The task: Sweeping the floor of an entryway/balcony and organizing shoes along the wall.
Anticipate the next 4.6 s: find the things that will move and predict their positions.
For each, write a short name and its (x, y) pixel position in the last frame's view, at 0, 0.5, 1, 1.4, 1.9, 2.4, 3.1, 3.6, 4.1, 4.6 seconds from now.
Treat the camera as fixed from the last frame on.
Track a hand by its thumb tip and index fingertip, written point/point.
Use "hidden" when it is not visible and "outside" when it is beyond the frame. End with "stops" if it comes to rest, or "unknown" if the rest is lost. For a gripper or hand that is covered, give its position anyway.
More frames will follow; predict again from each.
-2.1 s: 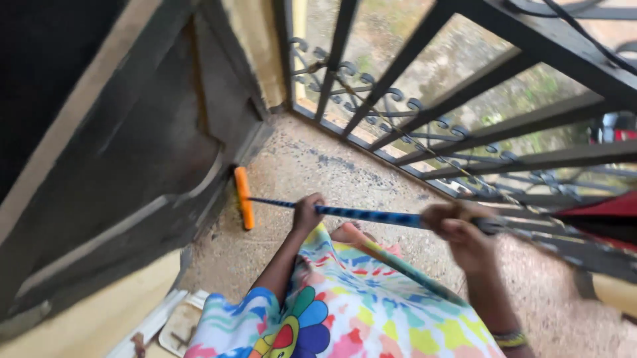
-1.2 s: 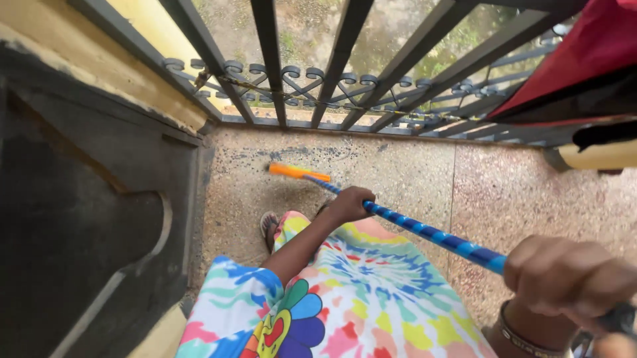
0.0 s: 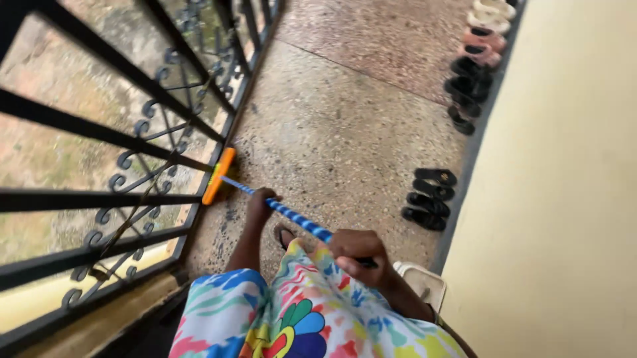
broom with orange head and blue striped handle: (247, 190) (413, 259) (378, 254) (294, 201) (390, 284) (256, 169) (468, 219) (355, 143) (482, 140) (373, 74)
left hand: (287, 199)/(279, 200) (431, 290)/(427, 284) (369, 252)/(366, 249) (318, 226)/(317, 217) (389, 292)/(382, 285) (284, 200)/(278, 197) (444, 229)/(435, 224) (338, 152)/(335, 148) (452, 172)/(446, 171) (374, 131)/(370, 129)
right hand: (350, 265)/(357, 265) outside outside (435, 353)/(429, 352) outside (338, 280)/(335, 288) (610, 274)/(595, 289) (437, 173)/(432, 180) outside/(630, 137) (502, 106)/(496, 118)

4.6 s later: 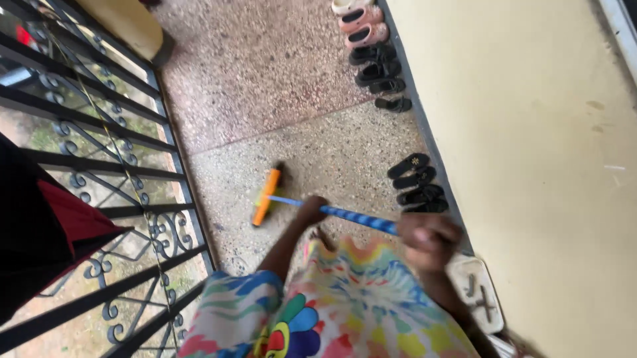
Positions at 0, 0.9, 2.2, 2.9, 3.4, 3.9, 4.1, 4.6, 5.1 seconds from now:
broom with orange head and blue striped handle: (295, 202) (450, 134) (373, 29) (208, 66) outside outside outside outside outside
left hand: (333, 212)/(328, 211) (447, 156)/(449, 153) (379, 72)/(380, 70) (249, 94)/(248, 88) (367, 10)/(360, 18) (261, 38)/(259, 37) (254, 7)/(249, 8) outside outside
right hand: (424, 230)/(427, 238) (581, 116)/(581, 123) outside (305, 13)/(312, 27) outside outside outside outside outside

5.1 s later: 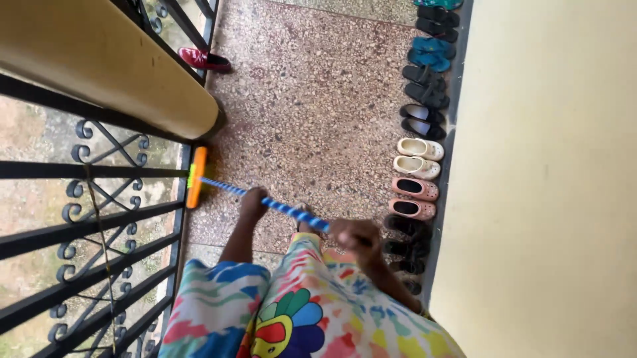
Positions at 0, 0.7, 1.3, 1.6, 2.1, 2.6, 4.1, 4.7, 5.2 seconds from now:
broom with orange head and blue striped handle: (238, 191) (292, 161) (373, 123) (456, 101) (322, 31) (339, 34) outside outside outside
left hand: (277, 198)/(274, 198) (330, 169)/(329, 166) (416, 137)/(407, 140) (445, 128)/(445, 125) (325, 73)/(324, 73) (381, 80)/(377, 79) outside outside outside
right hand: (362, 235)/(366, 245) (434, 161)/(431, 163) outside (618, 42)/(621, 67) outside (541, 38)/(563, 47) outside outside outside

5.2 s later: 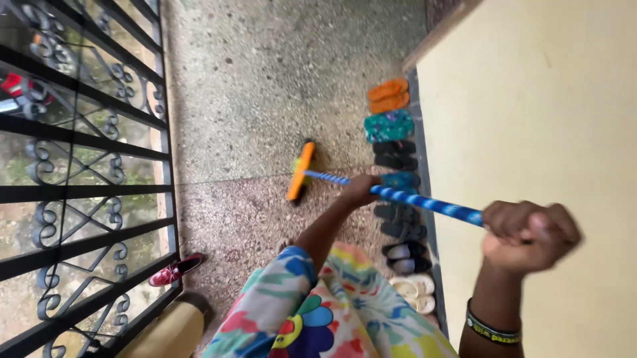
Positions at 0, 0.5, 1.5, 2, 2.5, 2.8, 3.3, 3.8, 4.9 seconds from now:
broom with orange head and blue striped handle: (378, 190) (245, 154) (297, 53) (270, 21) outside outside outside outside outside
left hand: (380, 194)/(377, 191) (283, 161)/(275, 162) (300, 87)/(301, 85) (301, 62)/(299, 60) outside (377, 11)/(370, 13) outside outside outside
right hand: (535, 219)/(534, 236) (382, 176)/(376, 178) outside/(389, 13) outside outside outside outside outside outside

